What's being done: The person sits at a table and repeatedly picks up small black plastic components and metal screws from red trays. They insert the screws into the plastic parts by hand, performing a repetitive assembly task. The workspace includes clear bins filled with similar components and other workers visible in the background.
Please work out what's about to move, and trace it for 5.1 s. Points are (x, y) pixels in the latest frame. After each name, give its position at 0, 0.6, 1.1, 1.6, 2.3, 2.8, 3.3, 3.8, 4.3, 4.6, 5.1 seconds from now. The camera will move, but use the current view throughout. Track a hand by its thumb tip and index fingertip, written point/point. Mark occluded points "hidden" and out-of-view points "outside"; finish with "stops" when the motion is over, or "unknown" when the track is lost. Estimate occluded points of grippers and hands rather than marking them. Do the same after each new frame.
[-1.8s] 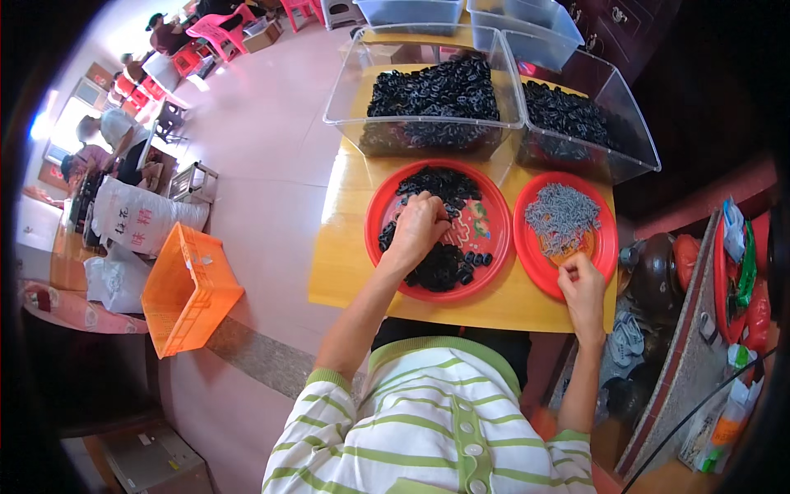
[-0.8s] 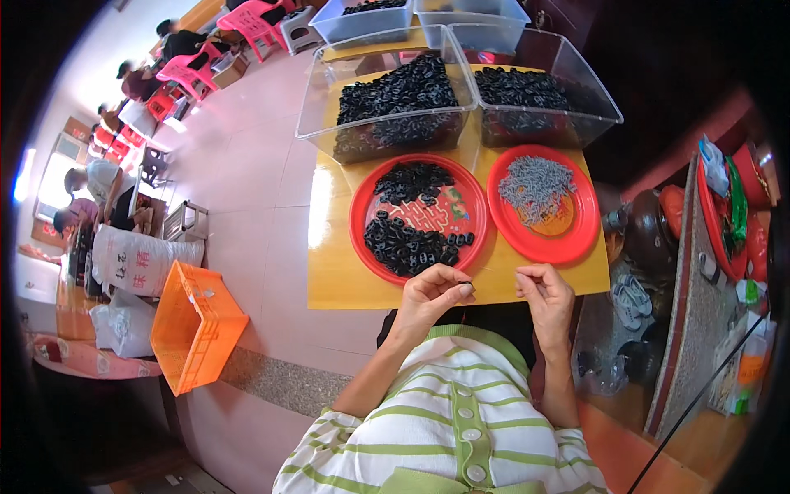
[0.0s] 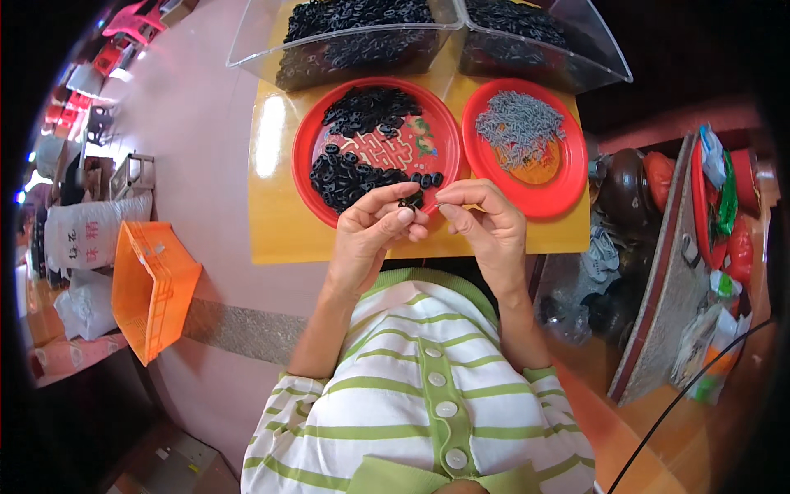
small black plastic oval piece: (411, 201) (404, 171) (415, 170) (415, 181) (401, 207) (392, 204) (376, 171) (399, 174) (411, 181) (418, 181) (422, 171)
small metal screw: (436, 206) (411, 167) (420, 168) hidden hidden hidden hidden hidden hidden hidden hidden
small black plastic oval shell: hidden hidden hidden hidden hidden hidden (397, 171) (426, 170) (425, 179) (425, 180) (427, 171)
left hand: (402, 210)/(411, 196) (394, 173)/(405, 168) (407, 171)/(417, 168) (411, 186)/(420, 180) (400, 215)/(404, 209) (392, 211)/(397, 205) (376, 175)/(377, 164) (399, 177)/(404, 171) (410, 186)/(414, 181) (410, 187)/(418, 176) (415, 180)/(423, 169)
right hand: (450, 208)/(447, 197) (424, 165)/(418, 156) (431, 173)/(427, 165) (432, 179)/(428, 171) (387, 164)/(387, 154) (377, 171)/(374, 163) (413, 177)/(408, 164) (437, 174)/(428, 155) (436, 184)/(430, 165) (436, 183)/(431, 167) (440, 173)/(435, 160)

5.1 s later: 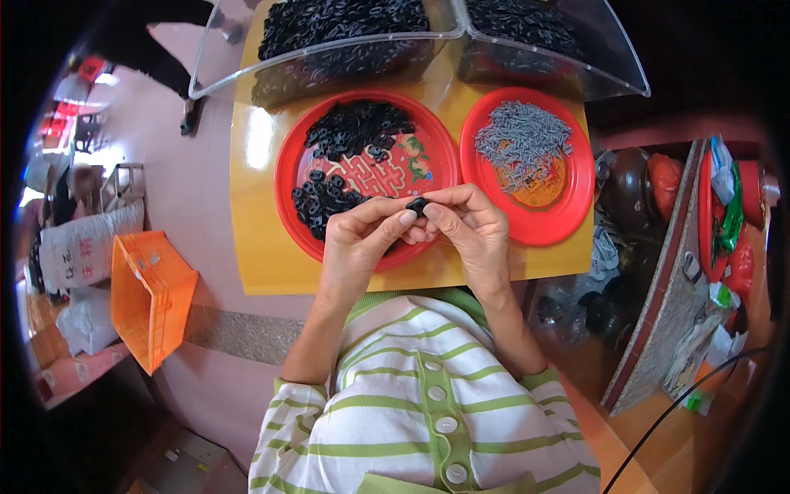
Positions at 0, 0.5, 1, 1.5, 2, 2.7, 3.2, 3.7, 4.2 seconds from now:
small black plastic oval piece: (415, 206) (421, 201) (432, 196) (436, 211) (466, 145) hidden hidden hidden hidden
small black plastic oval shell: (421, 206) (425, 201) (434, 196) (438, 212) (467, 145) hidden hidden hidden hidden
left hand: (408, 216)/(417, 203) (407, 206)/(418, 193) (408, 195)/(418, 179) (427, 222)/(425, 200) (391, 189)/(400, 158) (478, 398)/(498, 388) (376, 166)/(369, 162) (366, 167)/(366, 157) (361, 163)/(359, 159)
right hand: (435, 210)/(429, 194) (438, 211)/(437, 188) (430, 216)/(442, 184) (438, 232)/(444, 207) (470, 158)/(470, 137) (543, 154)/(542, 140) (533, 208)/(531, 195) (500, 224)/(496, 210) (505, 226)/(502, 214)

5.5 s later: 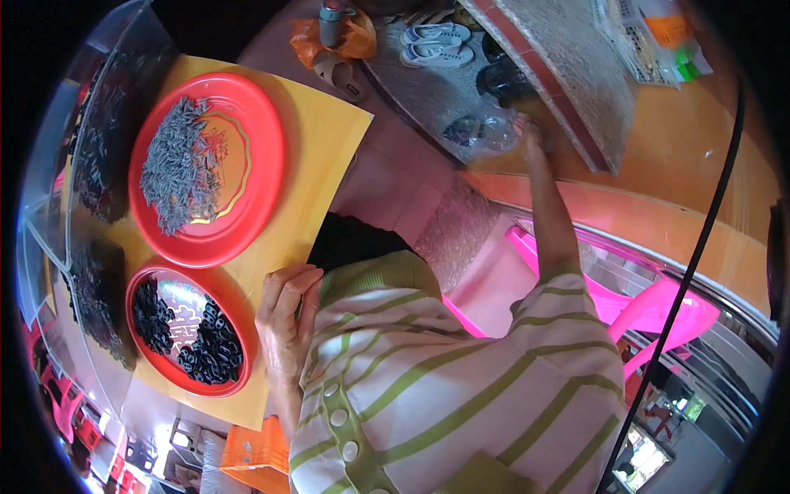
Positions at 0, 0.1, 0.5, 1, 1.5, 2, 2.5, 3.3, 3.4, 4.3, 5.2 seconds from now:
small black plastic oval piece: hidden hidden hidden hidden hidden hidden hidden hidden hidden (226, 333) (271, 300)
left hand: (316, 286)/(316, 273) (313, 285)/(313, 273) (324, 295)/(322, 283) (315, 309)/(313, 295) outside (177, 328)/(172, 324) (213, 315)/(199, 308) (178, 311)/(174, 309) (179, 310)/(174, 308) (229, 339)/(210, 328) (274, 310)/(268, 301)
right hand: (526, 113)/(518, 113) (538, 110)/(532, 112) (519, 110)/(514, 110) (405, 123)/(400, 111) (232, 170)/(230, 161) (234, 167)/(234, 159) (242, 185)/(240, 177) (246, 194)/(245, 185) (246, 190)/(246, 183) (242, 180)/(242, 170) (230, 173)/(227, 162)

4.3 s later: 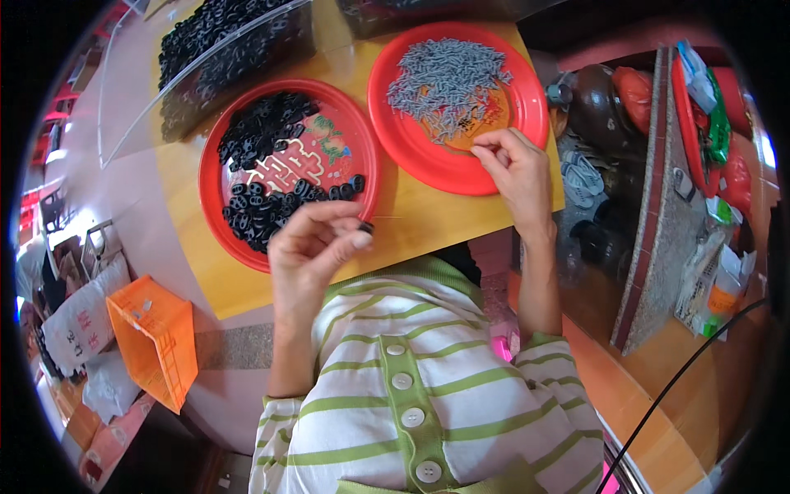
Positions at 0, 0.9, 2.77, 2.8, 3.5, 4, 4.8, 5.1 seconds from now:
small black plastic oval piece: (365, 228) (436, 247) (359, 170) (358, 170) (343, 181) (343, 235) (329, 244) (291, 229)
small metal screw: hidden hidden (366, 170) (365, 170) (350, 181) (346, 237) hidden hidden
left hand: (363, 236)/(353, 208) (431, 256)/(428, 243) (343, 178)/(355, 168) (343, 178)/(355, 168) (332, 188)/(344, 179) (338, 242)/(344, 233) (326, 249)/(329, 245) (294, 237)/(292, 227)
right hand: (481, 150)/(486, 144) (475, 134)/(482, 126) (378, 168)/(372, 163) (378, 168)/(371, 164) (362, 179)/(356, 167) (356, 236)/(350, 230) (313, 178)/(302, 165) (307, 194)/(296, 175)

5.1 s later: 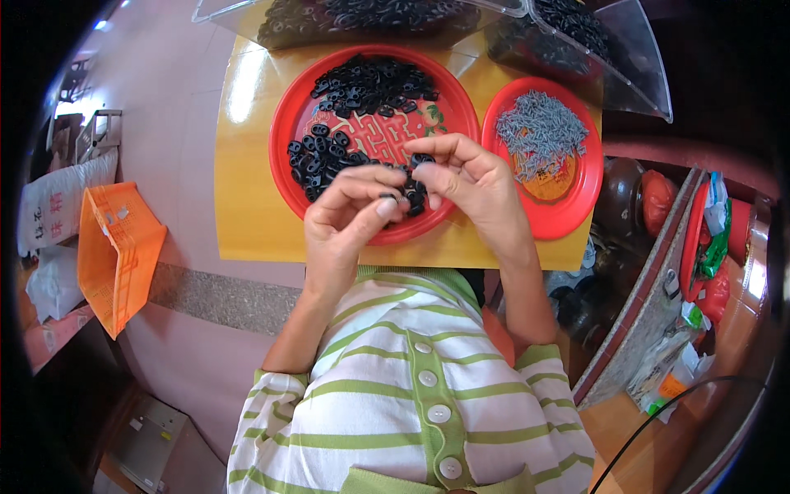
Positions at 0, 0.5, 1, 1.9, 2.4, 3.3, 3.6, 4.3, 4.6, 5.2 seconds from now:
small black plastic oval piece: (388, 196) (385, 197) (395, 206) (346, 196) (368, 212) (413, 195) (414, 196) (409, 186) (412, 190) (418, 197)
small black plastic oval shell: (421, 161) (429, 175) (433, 172) (437, 186) (435, 186) (442, 184) (438, 185) (453, 186) (438, 194) (430, 199)
left hand: (387, 206)/(390, 195) (385, 204)/(388, 193) (395, 212)/(398, 205) (343, 202)/(344, 197) (365, 219)/(366, 214) (414, 203)/(415, 194) (414, 204)/(417, 195) (407, 190)/(411, 188) (410, 199)/(410, 190) (414, 208)/(414, 199)
right hand: (422, 172)/(412, 148) (424, 189)/(419, 156) (430, 183)/(422, 156) (438, 197)/(441, 177) (433, 196)/(436, 177) (452, 194)/(452, 172) (453, 194)/(450, 177) (455, 194)/(442, 179) (443, 204)/(433, 203) (435, 212)/(437, 212)

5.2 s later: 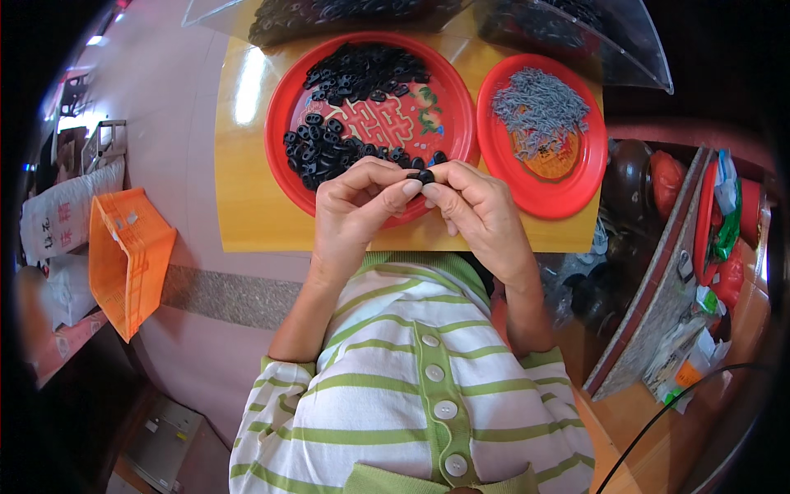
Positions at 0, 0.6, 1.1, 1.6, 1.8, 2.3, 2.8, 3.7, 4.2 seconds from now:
small black plastic oval piece: (413, 177) (413, 175) (409, 162) (411, 158) (411, 158) (415, 160) (411, 160) (426, 162) (426, 165)
small black plastic oval shell: (426, 178) (419, 177) (414, 162) (417, 158) (416, 158) (417, 160) (414, 160) (427, 162) (428, 165)
left hand: (410, 188)/(410, 180) (404, 183)/(411, 169) (397, 167)/(403, 159) (397, 166)/(404, 161) (397, 167)/(404, 161) (398, 164)/(409, 164) (393, 158)/(401, 167) (417, 170)/(423, 169) (415, 174)/(421, 171)
right hand: (431, 191)/(434, 192) (423, 191)/(430, 192) (433, 174)/(430, 148) (431, 166)/(427, 147) (431, 162)/(428, 147) (437, 163)/(428, 150) (415, 182)/(419, 143) (443, 166)/(437, 152) (444, 170)/(439, 150)

